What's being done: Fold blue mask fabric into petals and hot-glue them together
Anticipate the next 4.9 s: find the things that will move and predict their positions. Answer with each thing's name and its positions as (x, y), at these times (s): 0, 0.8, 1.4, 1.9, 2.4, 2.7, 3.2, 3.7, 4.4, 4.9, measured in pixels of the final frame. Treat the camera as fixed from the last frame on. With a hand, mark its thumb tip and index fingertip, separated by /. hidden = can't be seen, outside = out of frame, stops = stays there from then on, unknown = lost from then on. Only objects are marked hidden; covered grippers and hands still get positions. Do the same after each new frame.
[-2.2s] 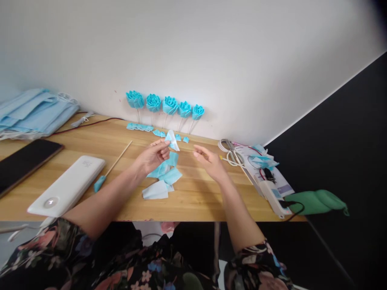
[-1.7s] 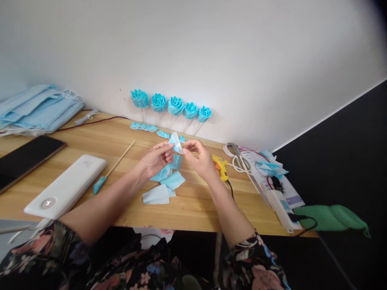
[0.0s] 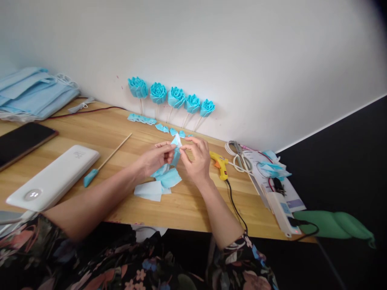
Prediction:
folded blue mask fabric petal: (177, 141) (178, 145) (179, 144) (177, 146) (179, 148) (180, 150) (183, 153) (184, 152) (177, 143) (178, 144)
left hand: (178, 146)/(171, 151) (177, 145)/(168, 157) (178, 145)/(169, 158) (176, 146)/(167, 156) (177, 148)/(168, 156) (179, 150)/(169, 158) (182, 155)/(178, 161) (182, 155)/(181, 158) (173, 142)/(165, 151) (174, 143)/(167, 152)
right hand: (183, 150)/(180, 150) (191, 146)/(192, 141) (180, 149)/(188, 131) (193, 143)/(186, 143) (200, 139)/(192, 140) (186, 145)/(186, 135) (183, 151)/(184, 135) (186, 149)/(187, 134) (190, 147)/(189, 142) (183, 151)/(178, 149)

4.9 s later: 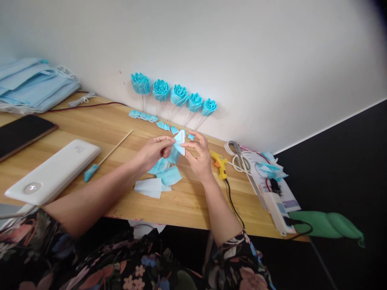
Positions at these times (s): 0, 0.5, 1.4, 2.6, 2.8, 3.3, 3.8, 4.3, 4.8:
left hand: (177, 140)/(169, 149) (177, 140)/(169, 151) (179, 143)/(170, 153) (178, 141)/(175, 147) (179, 143)/(174, 150) (180, 144)/(176, 150) (180, 146)/(175, 151) stops
right hand: (184, 149)/(179, 147) (184, 149)/(180, 147) (184, 146)/(188, 143) (181, 148)/(184, 137) (180, 148)/(183, 137) (180, 149)/(184, 133) stops

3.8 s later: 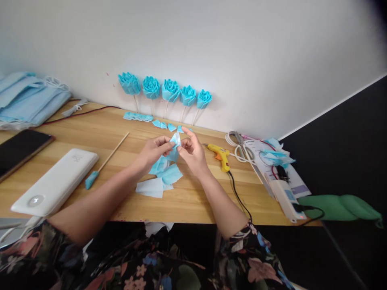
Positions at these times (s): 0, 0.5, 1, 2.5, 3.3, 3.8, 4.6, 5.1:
right hand: (176, 146)/(181, 128) (176, 147)/(180, 128) (176, 147)/(179, 128) (182, 143)/(182, 129) (182, 142)/(182, 130) (180, 145)/(177, 144) (184, 140)/(184, 129) (176, 147)/(179, 129)

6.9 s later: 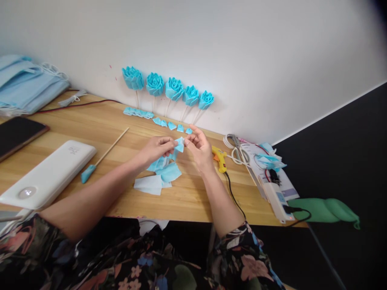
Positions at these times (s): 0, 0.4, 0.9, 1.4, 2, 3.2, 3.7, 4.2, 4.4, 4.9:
right hand: (185, 140)/(189, 125) (184, 143)/(187, 125) (183, 146)/(180, 129) (187, 137)/(187, 127) (182, 142)/(184, 129) (188, 138)/(192, 124) (186, 139)/(191, 124) (182, 142)/(191, 121) (182, 146)/(183, 126) (185, 139)/(189, 124)

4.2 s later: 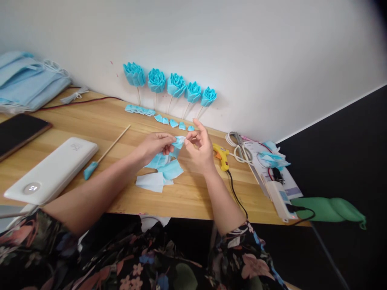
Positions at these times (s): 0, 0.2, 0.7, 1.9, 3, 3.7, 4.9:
right hand: (184, 140)/(193, 118) (184, 144)/(185, 123) (187, 137)/(191, 121) (184, 141)/(185, 126) (180, 142)/(182, 127) stops

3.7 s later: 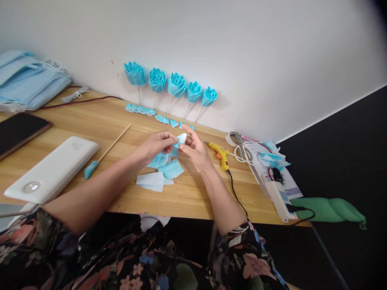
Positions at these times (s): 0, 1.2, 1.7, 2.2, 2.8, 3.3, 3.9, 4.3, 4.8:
folded blue mask fabric petal: (181, 140) (182, 140) (184, 139) (178, 132) (177, 129) (177, 128) (177, 128) stops
yellow hot glue gun: (221, 153) (221, 153) (221, 153) (221, 153) (217, 152) (234, 142) (213, 140) (210, 140) (209, 141)
left hand: (180, 140)/(173, 146) (182, 141)/(176, 145) (181, 144)/(177, 145) (175, 136)/(168, 142) (174, 134)/(168, 139) (175, 132)/(167, 140) (177, 132)/(167, 139) stops
right hand: (178, 144)/(180, 127) (180, 142)/(182, 126) (183, 142)/(185, 125) (226, 128)/(220, 125) (219, 163)/(220, 159) (221, 151)/(215, 144) (217, 146)/(202, 153) (215, 145)/(200, 155) (213, 145)/(200, 155)

